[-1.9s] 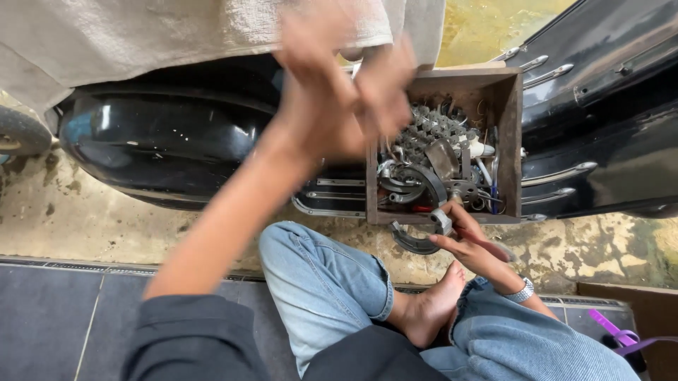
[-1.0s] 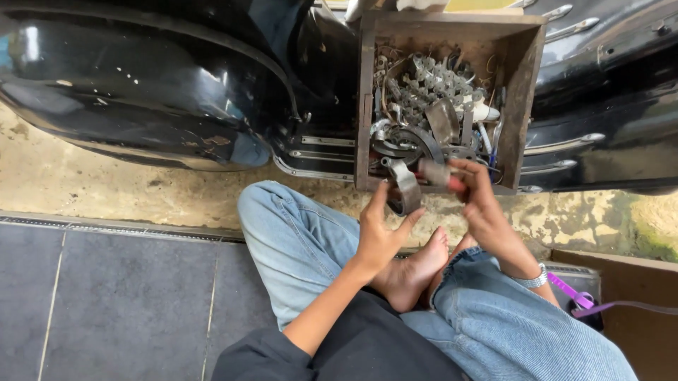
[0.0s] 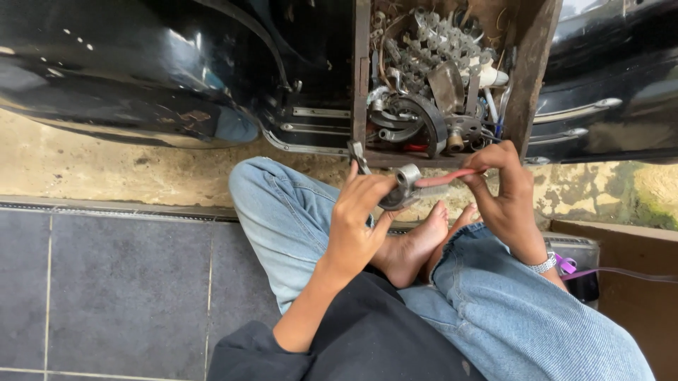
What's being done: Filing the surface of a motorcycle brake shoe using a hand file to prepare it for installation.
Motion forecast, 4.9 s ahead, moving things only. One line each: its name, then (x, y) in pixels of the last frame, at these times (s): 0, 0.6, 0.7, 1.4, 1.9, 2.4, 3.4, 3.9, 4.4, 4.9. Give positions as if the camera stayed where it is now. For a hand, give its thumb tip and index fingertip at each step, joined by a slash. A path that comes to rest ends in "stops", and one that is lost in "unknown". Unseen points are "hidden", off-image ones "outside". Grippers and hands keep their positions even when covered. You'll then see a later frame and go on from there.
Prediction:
curved metal brake shoe: (390, 188) (384, 192) (393, 194) (384, 195) (350, 198) (335, 203) (338, 193) (397, 195) (405, 192) (432, 198)
red-handled wire brush: (447, 178) (437, 178) (424, 195) (430, 209) (429, 208) (509, 170) (498, 91) (446, 210) (456, 203) (463, 208)
left hand: (408, 204)/(400, 181) (403, 218)/(390, 190) (406, 223)/(396, 195) (401, 223)/(388, 191) (370, 221)/(355, 191) (353, 230)/(338, 200) (364, 212)/(340, 185) (400, 215)/(407, 190) (417, 209)/(418, 199) (444, 222)/(437, 207)
right hand: (463, 172)/(467, 164) (465, 165)/(461, 161) (453, 178)/(449, 174) (441, 175)/(438, 180) (444, 207)/(436, 204) (546, 173)/(528, 169) (497, 103)/(492, 98) (451, 210)/(458, 199) (469, 202)/(477, 192) (482, 201)/(479, 197)

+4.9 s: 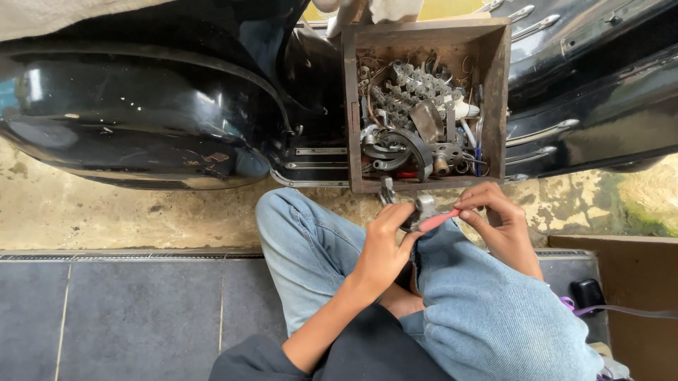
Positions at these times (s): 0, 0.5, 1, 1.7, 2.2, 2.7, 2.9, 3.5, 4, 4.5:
curved metal brake shoe: (412, 210) (401, 208) (382, 210) (400, 211) (397, 211) stops
red-handled wire brush: (442, 218) (412, 226) (447, 206) (439, 202) (443, 192) (421, 224) (422, 220) (420, 224) (431, 207) (429, 209)
left hand: (425, 230)/(417, 216) (407, 222)/(406, 216) (398, 225)/(391, 213) (414, 230)/(405, 216) (409, 234)/(398, 207) (408, 230)/(399, 217) (408, 229)/(402, 216) (408, 236)/(396, 218) stops
right hand: (456, 210)/(453, 207) (432, 216)/(429, 210) (460, 206)/(462, 195) (453, 201)/(457, 196) (456, 201)/(455, 195) (446, 216)/(444, 208) (443, 216)/(443, 209) (444, 221)/(441, 210) (448, 210)/(448, 202) (448, 210)/(448, 203)

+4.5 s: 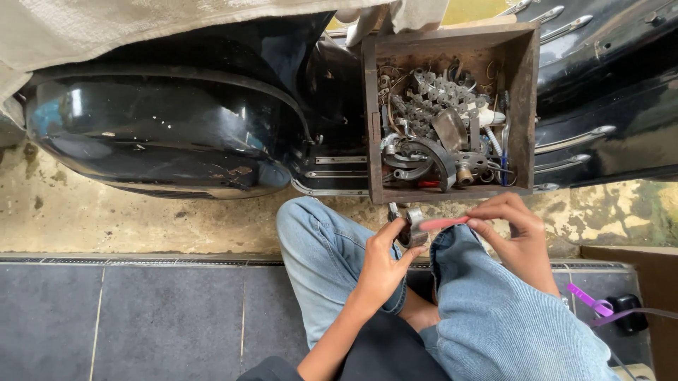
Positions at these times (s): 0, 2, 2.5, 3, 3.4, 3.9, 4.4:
curved metal brake shoe: (411, 226) (459, 194) (457, 198) (486, 186) (476, 185) (454, 186) (438, 191)
red-handled wire brush: (447, 222) (467, 231) (457, 231) (496, 227) (468, 259) (435, 253) (419, 243)
right hand: (467, 224)/(467, 217) (435, 233)/(437, 218) (437, 236)/(437, 223) (468, 230)/(460, 211) (449, 251)/(447, 221) (462, 240)/(443, 215) (451, 240)/(434, 219)

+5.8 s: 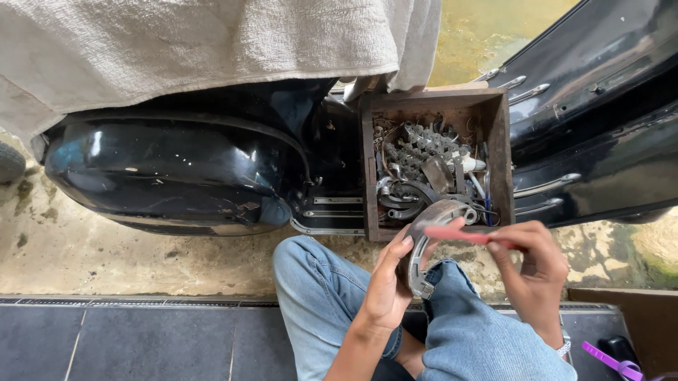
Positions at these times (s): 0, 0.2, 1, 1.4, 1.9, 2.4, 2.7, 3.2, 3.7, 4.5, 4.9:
curved metal brake shoe: (422, 235) (418, 233) (417, 230) (421, 237) (421, 242) (411, 239) (412, 245) (427, 250) (441, 263) (441, 256) (435, 250)
red-handled wire brush: (464, 236) (437, 255) (437, 249) (451, 250) (450, 257) (429, 272) (470, 239) (488, 261) (501, 271) (500, 244) (470, 274)
left hand: (410, 241)/(435, 218) (405, 237)/(436, 212) (407, 237)/(433, 222) (408, 242)/(434, 220) (407, 243)/(426, 237) (399, 243)/(429, 216) (407, 246)/(422, 234) (437, 295)/(434, 248) (455, 311)/(441, 267) (457, 298)/(443, 255) (451, 286)/(437, 243)
right hand: (486, 246)/(492, 237) (468, 256)/(467, 245) (467, 250)/(468, 240) (473, 257)/(474, 250) (479, 262)/(478, 253) (463, 270)/(460, 261) (485, 250)/(487, 242) (509, 264)/(519, 258) (520, 272)/(525, 265) (514, 250)/(518, 249) (491, 268)/(491, 257)

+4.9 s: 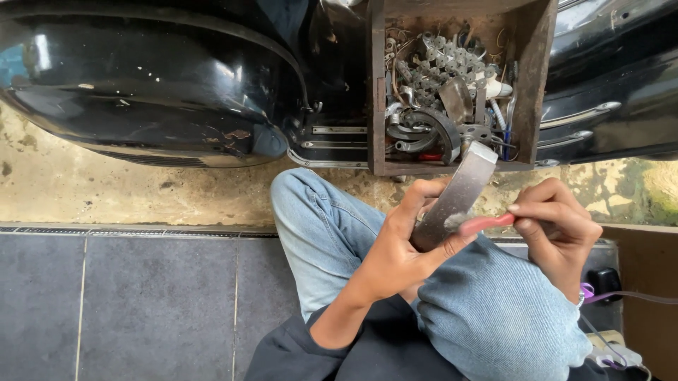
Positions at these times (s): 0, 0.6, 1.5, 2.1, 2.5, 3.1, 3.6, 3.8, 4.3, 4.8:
curved metal brake shoe: (456, 199) (455, 201) (458, 203) (436, 183) (432, 185) (435, 186) (441, 192) (452, 189) (456, 191) (461, 218)
red-handled wire brush: (487, 222) (490, 218) (492, 217) (460, 212) (483, 180) (492, 168) (490, 161) (492, 164) (528, 173) (501, 206)
left hand: (470, 242)/(459, 192) (469, 242)/(459, 193) (469, 247)/(458, 198) (450, 221)/(442, 179) (439, 215)/(437, 173) (442, 217)/(442, 178) (459, 239)/(445, 177) (456, 235)/(444, 181) (456, 239)/(443, 158) (457, 261)/(460, 177)
right hand: (513, 218)/(516, 206) (512, 215)/(512, 202) (511, 216)/(511, 202) (499, 208)/(497, 197) (508, 194)/(510, 179) (512, 187)/(512, 173) (514, 185)/(510, 169) (514, 187)/(512, 173) (534, 180)/(537, 169) (516, 195)/(509, 180)

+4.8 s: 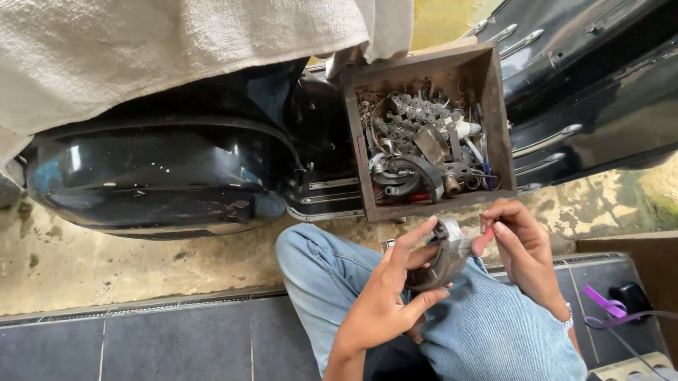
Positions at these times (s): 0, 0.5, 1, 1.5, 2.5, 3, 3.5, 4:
curved metal brake shoe: (440, 259) (425, 250) (402, 247) (406, 248) (404, 251) (455, 275) (467, 275) (466, 281)
red-handled wire brush: (482, 240) (478, 172) (463, 115) (465, 112) (472, 135) stops
small thin metal file: hidden hidden hidden hidden (470, 184) (500, 288) (486, 278) (483, 283)
left hand: (444, 300)/(432, 222) (428, 292)/(407, 215) (412, 280)/(388, 221) (418, 279)/(397, 220) (424, 290)/(387, 215) (478, 303)/(444, 237) (486, 301)/(450, 243) (485, 308)/(449, 247)
right hand: (495, 228)/(485, 216) (500, 193)/(494, 179) (468, 146)/(476, 122) (449, 145)/(461, 139) (478, 191)/(474, 169) (508, 280)/(513, 278) (503, 281)/(490, 273) (519, 289)/(490, 286)

